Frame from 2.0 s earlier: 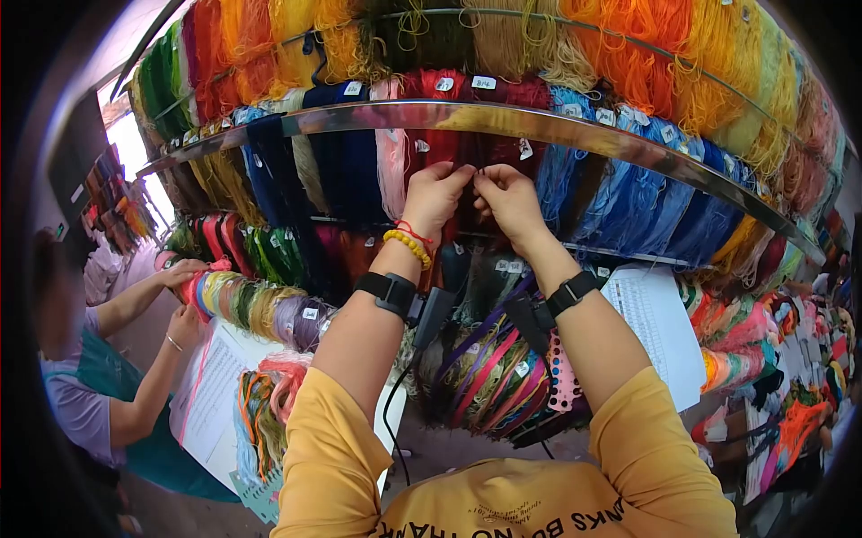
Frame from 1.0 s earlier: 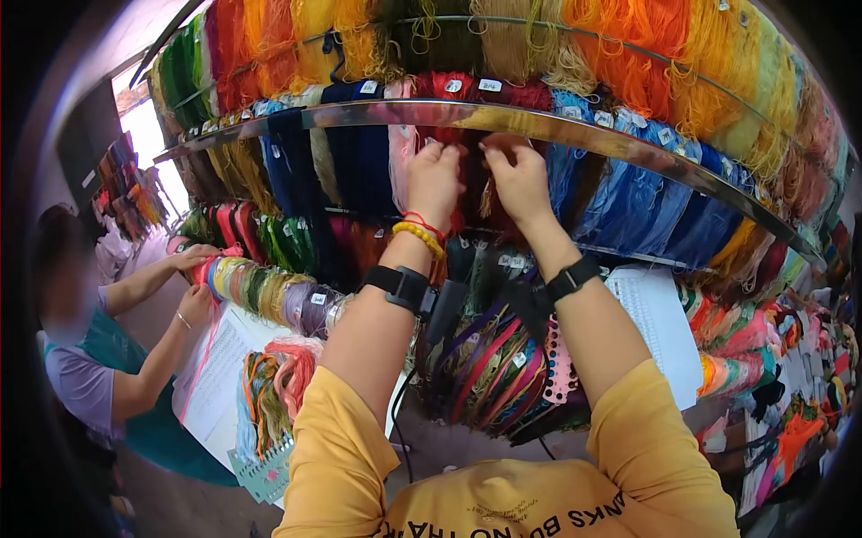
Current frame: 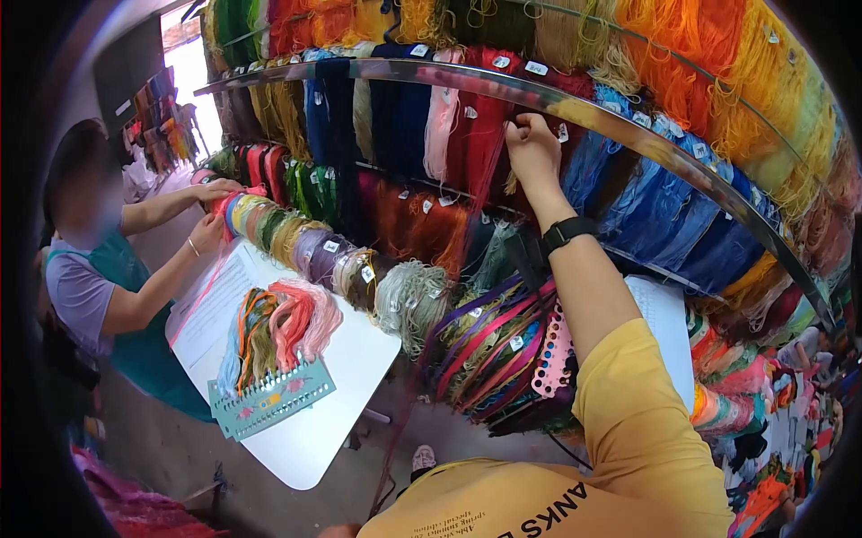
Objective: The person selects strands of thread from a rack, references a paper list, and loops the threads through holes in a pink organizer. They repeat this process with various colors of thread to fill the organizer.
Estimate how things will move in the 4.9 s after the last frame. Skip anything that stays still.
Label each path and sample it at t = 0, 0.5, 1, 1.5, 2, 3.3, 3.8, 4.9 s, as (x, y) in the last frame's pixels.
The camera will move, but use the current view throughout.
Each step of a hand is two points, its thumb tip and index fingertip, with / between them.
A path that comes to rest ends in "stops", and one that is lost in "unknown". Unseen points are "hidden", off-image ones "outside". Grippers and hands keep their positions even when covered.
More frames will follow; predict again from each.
dark red thread strands: (404, 403) (354, 499) (390, 351) (475, 189) (496, 136) (421, 347) (401, 470) (496, 159)
left hand: (355, 519)/(358, 526) (358, 497)/(363, 504) (397, 368)/(419, 348) (486, 189)/(498, 185) (503, 131)/(510, 136) (395, 396)/(398, 402) outside (513, 156)/(514, 157)
right hand: (509, 124)/(521, 122) (511, 126)/(515, 128) (531, 133)/(529, 136) (526, 129)/(529, 129) (527, 143)/(523, 146) (521, 121)/(522, 124) (519, 124)/(522, 125) (536, 138)/(530, 144)

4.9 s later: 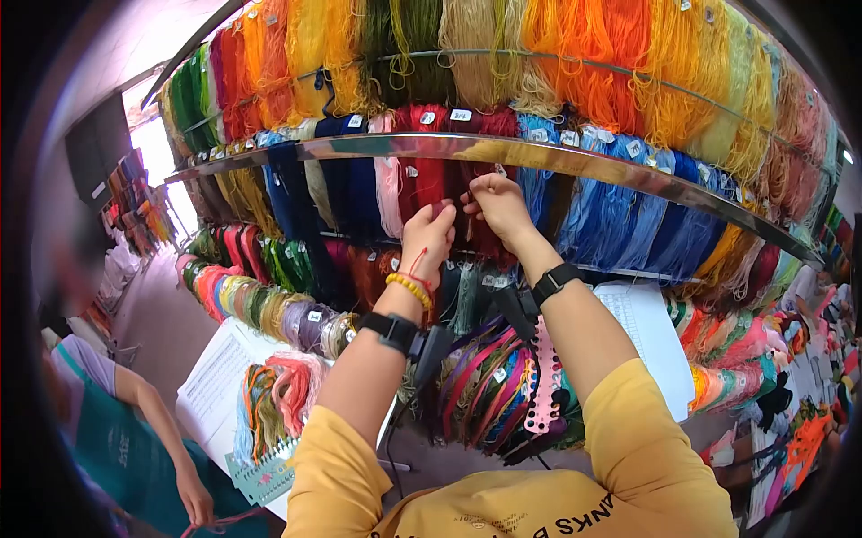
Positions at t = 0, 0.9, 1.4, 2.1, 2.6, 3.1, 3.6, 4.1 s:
dark red thread strands: (439, 213) (445, 181) (432, 222) (447, 518) outside (465, 464) outside outside
left hand: (453, 207)/(456, 206) (452, 173)/(453, 186) (436, 217)/(446, 228) outside outside outside outside/(510, 509) (516, 531)/(521, 531)
right hand: (473, 183)/(469, 190) (471, 189)/(469, 193) (487, 292)/(490, 263) (492, 397)/(480, 373) outside (559, 452)/(543, 446) (513, 529)/(506, 519) (532, 529)/(528, 517)

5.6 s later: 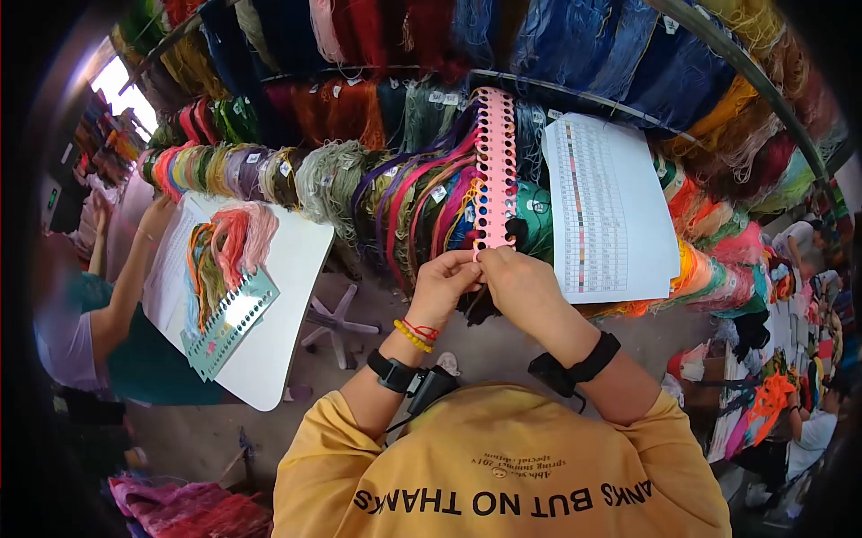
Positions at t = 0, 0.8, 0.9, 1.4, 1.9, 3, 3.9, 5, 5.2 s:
dark red thread strands: (477, 273) (476, 273) (479, 267) (468, 264) (469, 258) (428, 300) (450, 405) hidden hidden
pink organizer filled with many threads: (494, 172) (500, 170) (503, 167) (501, 174) (509, 180) (480, 203) (442, 247) (597, 418) (670, 432)
left hand: (477, 266)/(481, 254) (480, 263)/(485, 255) (477, 262)/(482, 256) (435, 270)/(443, 260) (443, 255)/(467, 244) (377, 295)/(400, 300) (397, 394)/(389, 368) (522, 446)/(535, 380) (543, 414)/(549, 390)
right hand: (489, 272)/(493, 265) (489, 271)/(496, 261) (488, 269)/(498, 257) (490, 275)/(494, 258) (500, 264)/(503, 257) (488, 276)/(480, 290) (490, 311)/(493, 320) (661, 421)/(654, 416) (727, 460)/(721, 455)

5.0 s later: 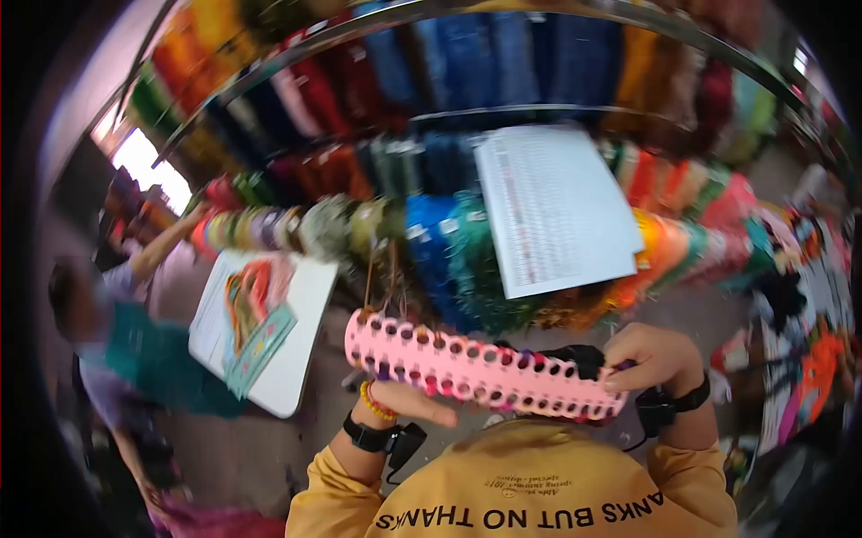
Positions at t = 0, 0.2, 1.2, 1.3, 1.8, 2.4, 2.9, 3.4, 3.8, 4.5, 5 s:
pink organizer filled with many threads: (482, 369) (545, 396) (777, 364) (778, 342) (767, 259) (738, 213) (739, 190) (729, 173) (756, 204) (767, 232) (767, 232)
pink organizer with a few threads: hidden hidden hidden hidden hidden (784, 228) (784, 225) (779, 210) (792, 204) (788, 202) (779, 189)
left hand: (453, 414)/(465, 354) (488, 391)/(498, 372) (754, 373)/(752, 372) (769, 355)/(767, 355) (777, 261)/(777, 264) (748, 214)/(745, 215) (746, 191)/(745, 192) (738, 175)/(737, 177) (763, 201)/(761, 204) (762, 206)/(755, 209) (774, 184)/(770, 182)
right hand: (606, 390)/(605, 387) (710, 433)/(707, 429) (805, 405)/(801, 410) (805, 381)/(800, 387) (798, 286)/(794, 290) (786, 238)/(789, 243) (786, 235)/(792, 241) (797, 230)/(798, 222) (811, 223)/(809, 216) (806, 222)/(804, 216) (792, 210)/(789, 202)

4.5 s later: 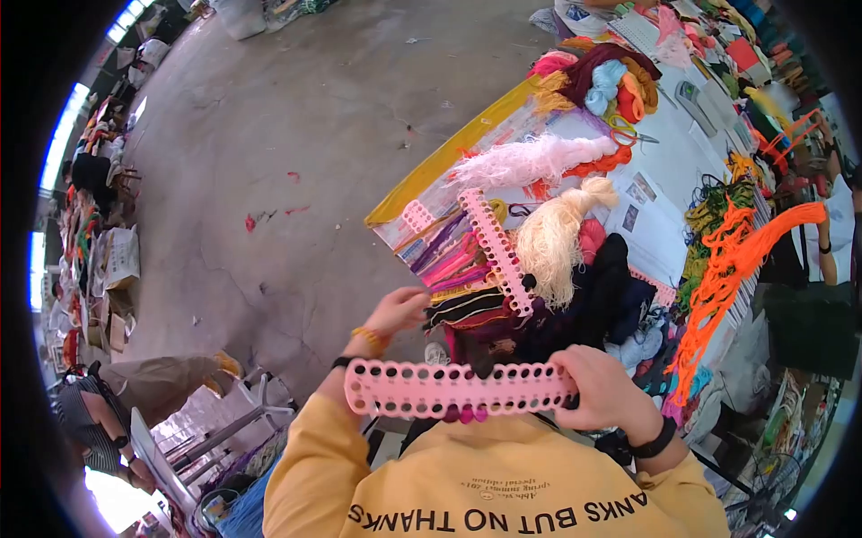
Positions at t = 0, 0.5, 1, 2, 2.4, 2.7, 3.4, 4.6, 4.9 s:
pink organizer with a few threads: (461, 390) (388, 455) outside outside outside outside outside outside outside
left hand: (426, 296)/(421, 288) (360, 459)/(352, 437) outside outside outside outside outside outside outside
right hand: (561, 403)/(558, 365) (473, 439)/(458, 408) outside/(453, 537) outside outside outside outside outside outside

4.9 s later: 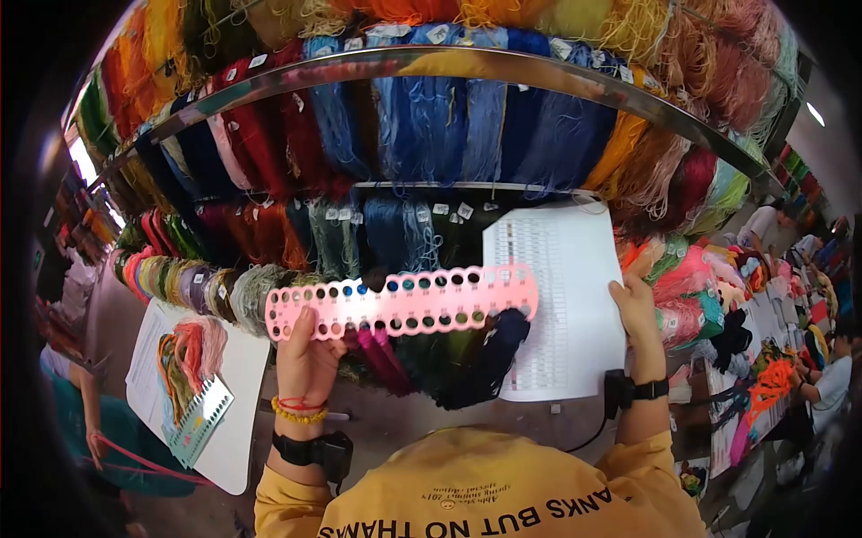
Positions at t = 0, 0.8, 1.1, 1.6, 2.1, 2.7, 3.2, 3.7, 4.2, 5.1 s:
pink organizer with a few threads: (401, 301) (424, 257) (415, 265) (318, 243) stops
printed paper list: (556, 301) (576, 292) (565, 281) stops
left hand: (308, 308)/(321, 295) (365, 296)/(372, 294) (382, 303)/(393, 300) (350, 360)/(361, 362) (244, 325)/(252, 325) (185, 209)/(190, 206) (201, 154)/(207, 152) (206, 140)/(214, 137) (207, 140)/(212, 138) (203, 135)/(208, 133)
right hand: (610, 283)/(608, 286) (617, 275)/(627, 255) (534, 300)/(534, 276) (501, 305)/(493, 276) (254, 305)/(252, 292) (215, 139)/(223, 133) (213, 138)/(221, 137) (212, 140)/(215, 147) stops

